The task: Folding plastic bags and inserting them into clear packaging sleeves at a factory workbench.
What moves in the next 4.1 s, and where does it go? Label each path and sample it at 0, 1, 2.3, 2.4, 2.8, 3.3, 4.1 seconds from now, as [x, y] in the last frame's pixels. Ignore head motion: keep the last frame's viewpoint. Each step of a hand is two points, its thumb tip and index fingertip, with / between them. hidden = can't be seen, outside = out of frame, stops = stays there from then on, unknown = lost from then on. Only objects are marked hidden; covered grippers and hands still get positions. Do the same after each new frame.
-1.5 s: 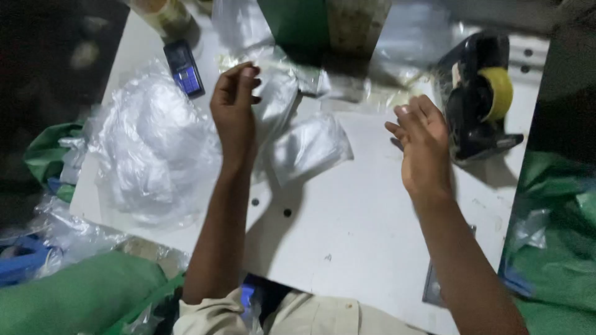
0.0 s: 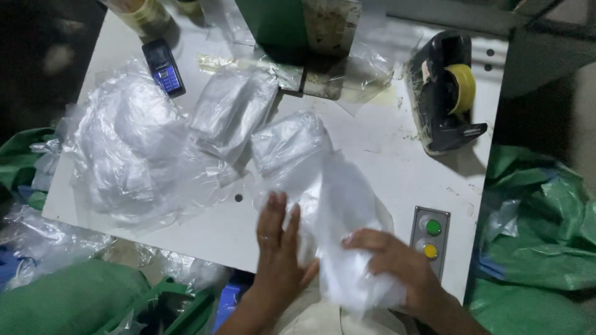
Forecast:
stack of clear plastic bags: [354, 242] [343, 309] [344, 250] [356, 244] [357, 234] [353, 243] [313, 253]
stack of clear plastic bags: [296, 194] [312, 199] stops
clear packaging sleeve: hidden hidden [190, 193] [190, 193] [192, 196] [195, 198] [313, 249]
left hand: [325, 257]/[295, 210] [319, 312]/[324, 310] [250, 227]/[247, 210] [232, 210]/[210, 191] [206, 207]/[204, 211] [213, 208]/[204, 218] [301, 231]/[299, 237]
right hand: [365, 307]/[370, 276] [429, 292]/[358, 242] [324, 259]/[328, 231] [336, 253]/[342, 225] [333, 243]/[347, 213] [332, 252]/[350, 231] [317, 279]/[308, 249]

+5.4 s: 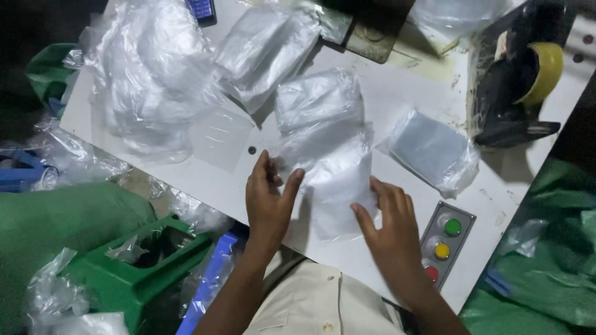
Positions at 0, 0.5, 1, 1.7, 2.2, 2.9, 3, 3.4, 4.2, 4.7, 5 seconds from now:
stack of clear plastic bags: [331, 177] [324, 199] [348, 247] [391, 239] [388, 202] [375, 211] [369, 218] [333, 227] [324, 211] [335, 212] [349, 172]
clear packaging sleeve: [222, 138] [222, 138] [222, 138] [222, 138] [222, 138] [246, 154] [259, 165] [302, 199] [315, 203] [335, 213] [349, 172]
left hand: [298, 172]/[264, 151] [311, 205]/[306, 190] [322, 255]/[306, 259] [343, 200]/[316, 167] [277, 158]/[280, 165] [254, 161]/[260, 165] [283, 180]/[267, 194] [324, 221]/[325, 218] [355, 231]/[347, 221] [376, 248]/[370, 236] [335, 207]/[348, 186]
right hand: [355, 208]/[372, 178] [383, 234]/[455, 179] [387, 268]/[384, 246] [397, 243]/[400, 237] [361, 209]/[381, 197] [351, 217]/[372, 202] [346, 228]/[362, 210] [331, 244]/[339, 219] [351, 219]/[363, 199] [354, 236]/[355, 236] [374, 205]/[386, 186]

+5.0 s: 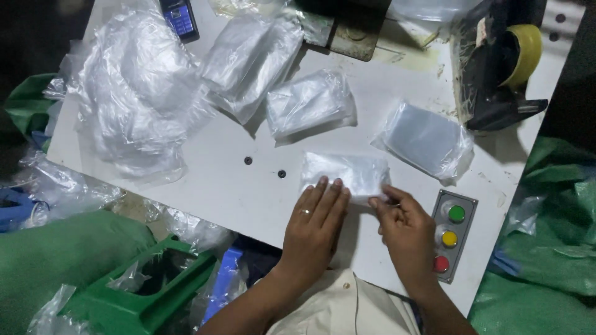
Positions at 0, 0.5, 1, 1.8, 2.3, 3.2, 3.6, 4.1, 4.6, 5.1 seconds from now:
stack of clear plastic bags: [345, 176] [345, 177] [337, 194] [352, 214] [353, 226] [341, 170] [339, 167] [378, 193] outside hidden
clear packaging sleeve: [345, 176] [346, 177] [337, 195] [352, 216] [353, 227] [340, 173] [339, 168] [377, 195] outside hidden
black tape dispenser with yellow tape: [498, 65] [498, 65] [498, 65] [498, 65] [498, 65] [498, 65] [498, 65] [498, 65] [498, 65] [507, 50]
left hand: [336, 213]/[346, 190] [343, 197]/[335, 168] [337, 184]/[323, 162] [337, 200]/[344, 196] [350, 207]/[344, 198] [339, 192]/[336, 193] [350, 196]/[346, 202] [368, 209]/[371, 196] [369, 195]/[368, 188] [357, 205]/[357, 204]
right hand: [374, 205]/[383, 186] [355, 188]/[360, 177] [334, 259]/[342, 225] [355, 236]/[372, 205] [367, 227]/[376, 202] [521, 79]/[512, 96] [510, 137]/[518, 154] [380, 198]/[388, 216] outside [479, 96]/[540, 82]

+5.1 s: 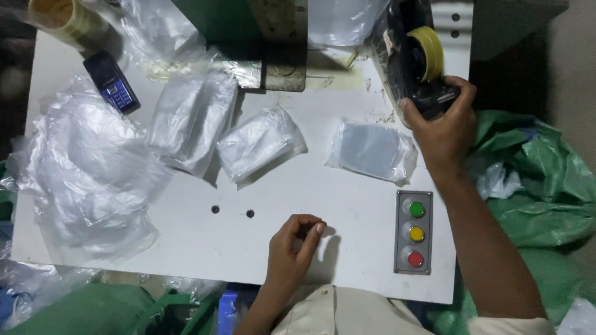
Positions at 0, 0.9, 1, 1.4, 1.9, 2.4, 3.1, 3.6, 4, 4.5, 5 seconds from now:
stack of clear plastic bags: [372, 151] [348, 154] [342, 175] [328, 203] [324, 254] [323, 251] [311, 200] [328, 193] [436, 206] hidden hidden
clear packaging sleeve: [372, 151] [348, 154] [342, 175] [328, 203] [324, 254] [323, 251] [311, 200] [328, 193] [436, 206] hidden hidden
stack of clear plastic bags: hidden hidden hidden hidden hidden hidden [335, 31] [335, 31] [335, 31] [335, 31] [330, 9]
stack of clear plastic bags: hidden hidden hidden hidden hidden hidden [161, 37] [161, 37] [161, 37] [161, 37] [160, 13]
left hand: [320, 228]/[321, 225] [332, 201]/[332, 191] [336, 203]/[340, 183] [323, 196]/[323, 170] [322, 237]/[313, 224] [311, 229]/[305, 230] [314, 221]/[310, 223] [354, 206]/[351, 210] [360, 207]/[361, 194] [197, 108]/[217, 109] outside/[125, 35]
right hand: [405, 102]/[449, 82] [368, 164]/[379, 168] [365, 183]/[369, 186] [340, 200]/[341, 173] [331, 243]/[330, 227] [324, 234]/[323, 215] [453, 65]/[464, 84] [364, 199]/[359, 215] [435, 209]/[443, 198] [403, 129]/[409, 108] outside

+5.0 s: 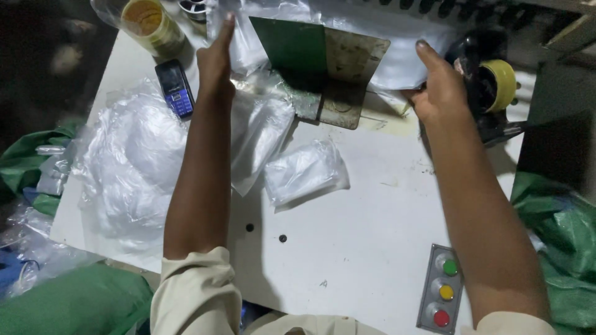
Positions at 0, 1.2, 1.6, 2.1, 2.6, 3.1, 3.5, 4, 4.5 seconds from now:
stack of clear plastic bags: [402, 63] [427, 319] outside [382, 326] [397, 300] [396, 304] [386, 312] [366, 301] [355, 313]
stack of clear plastic bags: [240, 39] [330, 259] [321, 243] stops
clear packaging sleeve: hidden hidden hidden hidden hidden [196, 177] [193, 212] [332, 298] [343, 296]
left hand: [234, 16]/[200, 50] [325, 259]/[281, 228] outside outside/[335, 309] outside/[332, 310] [188, 178]/[189, 187] [199, 213]/[199, 212] [315, 280]/[321, 288] [372, 324]/[363, 316]
right hand: [419, 44]/[442, 48] outside [389, 322]/[400, 288] outside/[390, 323] [414, 293]/[414, 305] [390, 313]/[403, 287] [376, 307]/[401, 278] [363, 304]/[378, 286] [365, 325]/[368, 289]

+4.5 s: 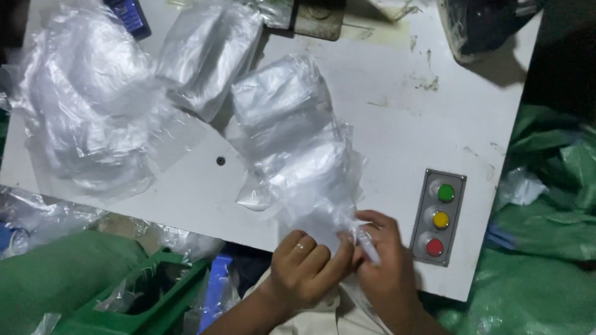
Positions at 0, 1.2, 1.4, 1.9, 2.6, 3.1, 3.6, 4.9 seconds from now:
stack of clear plastic bags: [331, 228] [371, 205] [372, 239] [367, 238] [390, 145] [390, 153] [458, 179] hidden
clear packaging sleeve: [321, 219] [371, 205] [372, 239] [367, 238] [390, 145] [390, 153] [458, 179] hidden
left hand: [351, 238]/[341, 231] [354, 206]/[364, 204] [367, 219]/[361, 212] [355, 209]/[350, 211] [400, 180]/[398, 178] [404, 179]/[408, 182] [436, 206]/[439, 196] [290, 173]/[270, 178]
right hand: [348, 251]/[351, 214] [371, 250]/[395, 214] [377, 238]/[386, 211] [376, 226]/[380, 212] outside [518, 65]/[515, 87] [453, 198]/[450, 180] [310, 210]/[330, 180]

